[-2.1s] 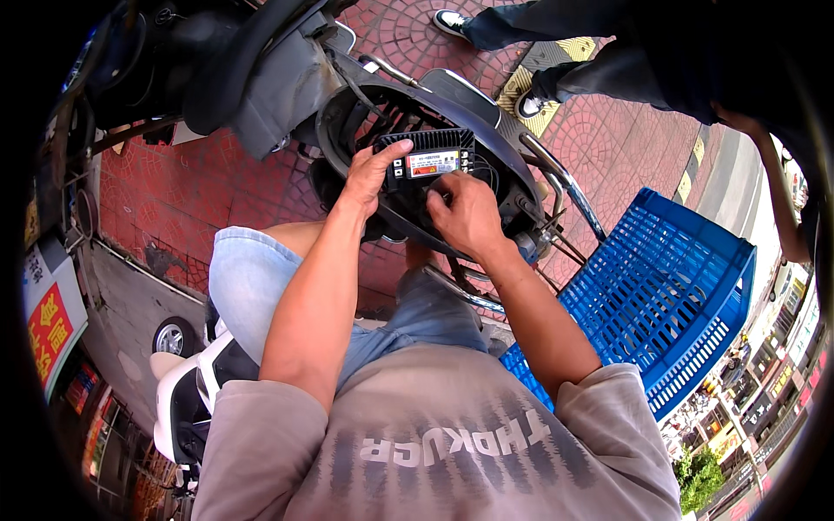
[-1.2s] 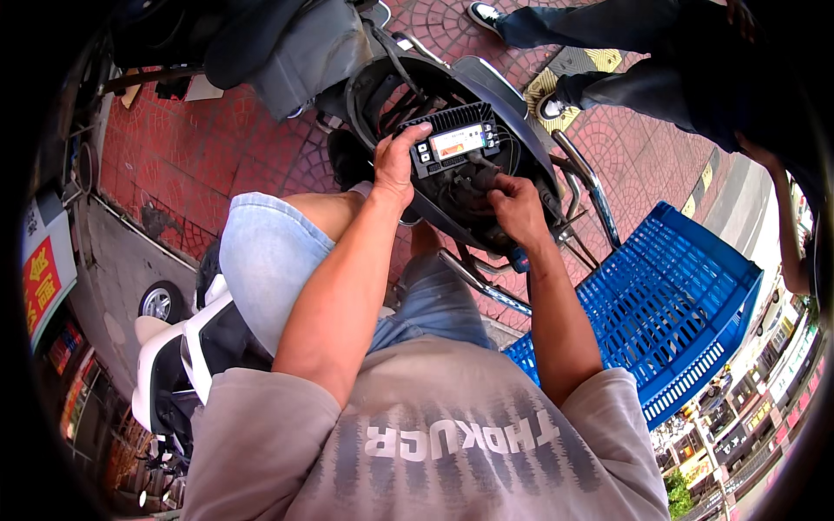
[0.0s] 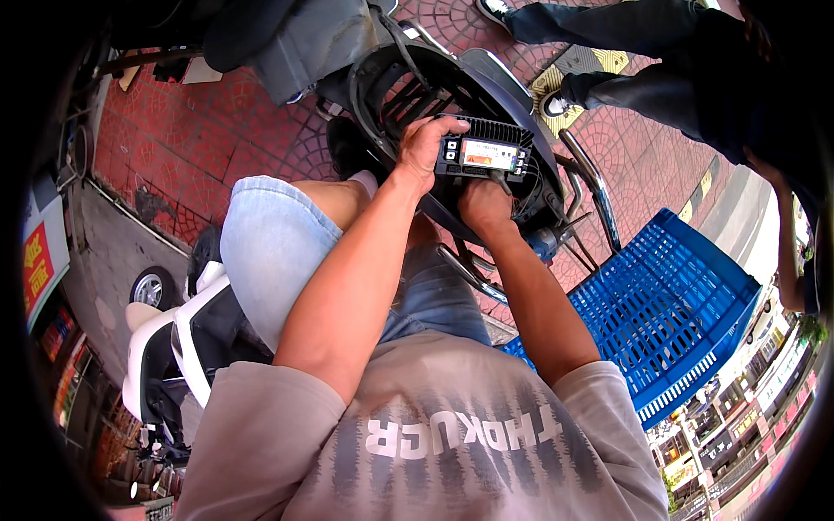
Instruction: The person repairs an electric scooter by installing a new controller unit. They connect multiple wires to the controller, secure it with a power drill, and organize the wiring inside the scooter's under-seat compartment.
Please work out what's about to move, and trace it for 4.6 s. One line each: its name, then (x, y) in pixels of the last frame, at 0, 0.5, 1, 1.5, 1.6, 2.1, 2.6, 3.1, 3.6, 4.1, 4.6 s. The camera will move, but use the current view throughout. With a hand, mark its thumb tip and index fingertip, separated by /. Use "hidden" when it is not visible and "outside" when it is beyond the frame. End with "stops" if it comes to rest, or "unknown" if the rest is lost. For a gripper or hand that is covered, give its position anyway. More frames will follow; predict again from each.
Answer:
wide white connector with grey sleeve and cable: (496, 178) (458, 183) (481, 189) (479, 180) stops
left hand: (463, 124)/(464, 127) (458, 119)/(459, 121) (456, 134)/(460, 131) (458, 142)/(461, 139) (459, 143)/(461, 141) (456, 144)/(458, 142) (454, 144)/(456, 142) (449, 140)/(452, 140) (451, 139)/(455, 143) (446, 134)/(450, 136) (453, 140)/(452, 140)
right hand: (465, 192)/(471, 193) (466, 190)/(471, 177) (482, 197)/(479, 190) (482, 184)/(477, 191) (483, 181)/(478, 188) (480, 179)/(478, 184) (478, 181)/(477, 188) (476, 181)/(474, 185) (478, 179)/(477, 175) (481, 200)/(500, 188) (483, 188)/(487, 189)

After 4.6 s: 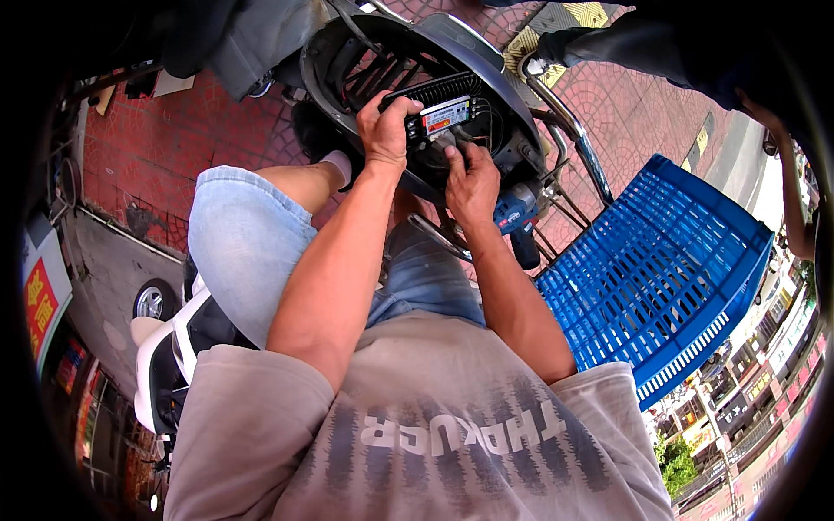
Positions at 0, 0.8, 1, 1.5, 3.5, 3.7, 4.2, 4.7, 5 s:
left hand: (411, 102)/(411, 103) (415, 104)/(416, 107) (421, 107)/(420, 109) (421, 98)/(421, 104) (428, 101)/(428, 99) (429, 103)/(428, 99) (430, 104)/(428, 102) (431, 99)/(429, 97) (434, 107)/(427, 102)

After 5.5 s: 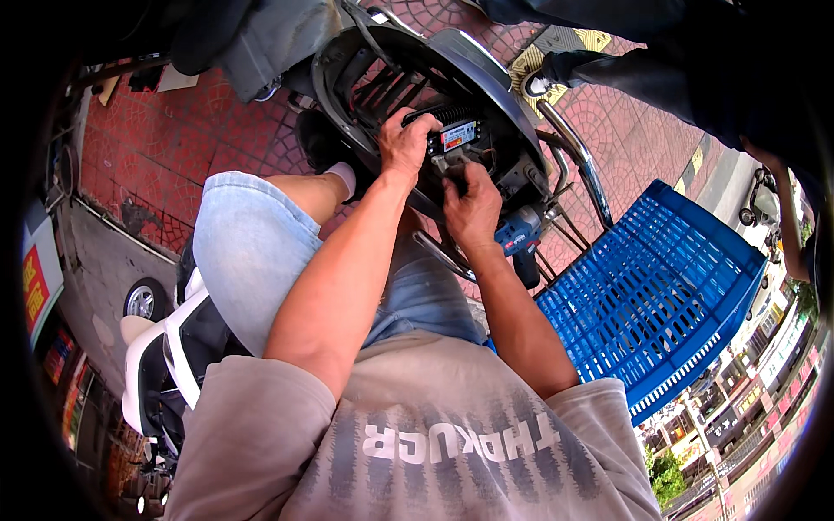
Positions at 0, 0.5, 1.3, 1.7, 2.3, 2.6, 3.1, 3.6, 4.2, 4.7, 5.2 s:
right hand: (449, 179)/(457, 173) (451, 177)/(457, 169) (451, 175)/(458, 171) (452, 167)/(459, 165) (459, 179)/(464, 176) (451, 178)/(466, 174) (438, 169)/(451, 172) (453, 143)/(454, 105) (463, 130)/(460, 105) (460, 121)/(491, 130) (492, 124)/(500, 134)

